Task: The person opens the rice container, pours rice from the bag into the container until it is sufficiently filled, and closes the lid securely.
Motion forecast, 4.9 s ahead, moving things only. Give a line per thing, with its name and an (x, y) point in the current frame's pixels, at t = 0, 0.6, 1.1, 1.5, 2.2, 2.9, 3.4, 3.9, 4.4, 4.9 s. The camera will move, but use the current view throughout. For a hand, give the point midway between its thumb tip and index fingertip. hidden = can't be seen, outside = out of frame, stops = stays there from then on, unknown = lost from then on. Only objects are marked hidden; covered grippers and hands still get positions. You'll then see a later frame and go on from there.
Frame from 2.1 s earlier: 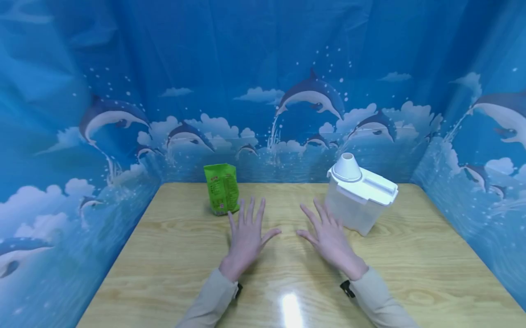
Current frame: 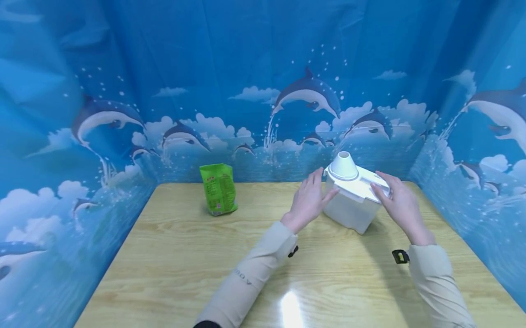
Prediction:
white plastic rice container with lid and cup: (354, 196) (355, 196) (353, 196) (349, 197) (347, 199) (345, 201) (343, 203) stops
left hand: (329, 177) (336, 176) (334, 176) (331, 178) (327, 181) (324, 185) (322, 186) (324, 182) (323, 184) (321, 188)
right hand: (375, 178) (373, 180) (370, 181) (367, 182) (364, 184) (361, 186) (363, 184) (360, 192) stops

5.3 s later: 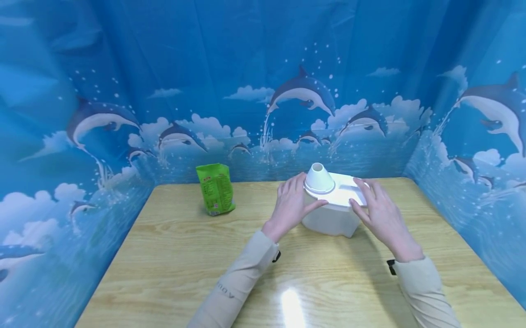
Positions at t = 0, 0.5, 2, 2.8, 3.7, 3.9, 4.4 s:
white plastic rice container with lid and cup: (333, 202) (331, 203) (323, 206) (319, 208) (315, 209) stops
left hand: (316, 187) (314, 189) (305, 193) unknown
right hand: (353, 190) (351, 191) (342, 194) (339, 195) (334, 196) (333, 198) (330, 198)

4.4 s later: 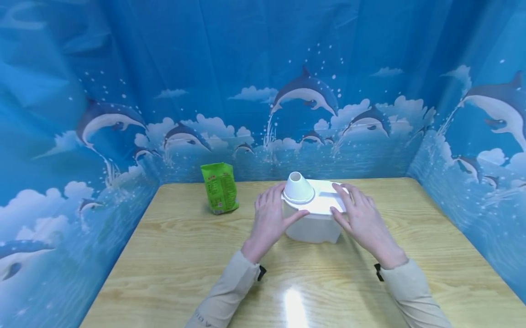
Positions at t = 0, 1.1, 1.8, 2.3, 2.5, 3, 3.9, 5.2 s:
white plastic rice container with lid and cup: (314, 209) (306, 210) (300, 210) (295, 211) (294, 212) (291, 212) (288, 213) (285, 214)
left hand: (296, 197) (287, 199) (280, 200) (275, 202) (273, 202) (269, 205) (268, 206) (249, 200)
right hand: (333, 197) (323, 196) (316, 197) (311, 197) (309, 198) (306, 199) (302, 198) (285, 203)

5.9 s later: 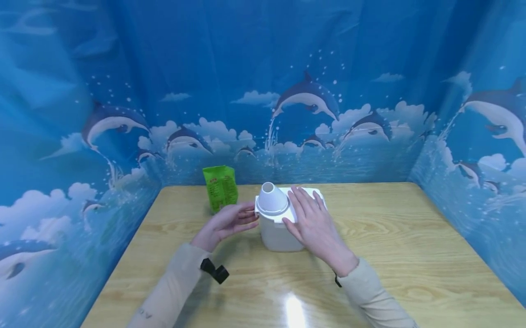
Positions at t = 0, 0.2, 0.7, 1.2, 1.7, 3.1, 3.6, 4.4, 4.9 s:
left hand: (254, 206) (256, 205) (257, 205) (256, 204) (256, 202) (243, 196) (264, 201) (270, 205) unknown

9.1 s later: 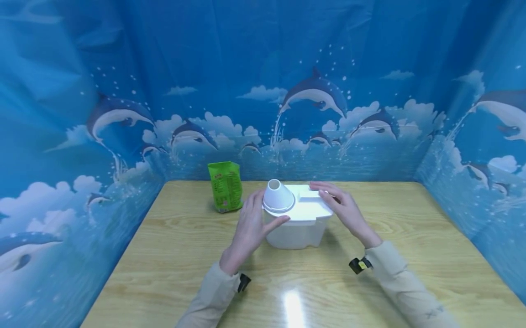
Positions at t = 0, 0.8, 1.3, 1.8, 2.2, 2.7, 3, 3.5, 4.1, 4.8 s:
right hand: (315, 190) (318, 195) (320, 205) (323, 196) (319, 198) (323, 205) (325, 211) (321, 215) (313, 214) (313, 213)

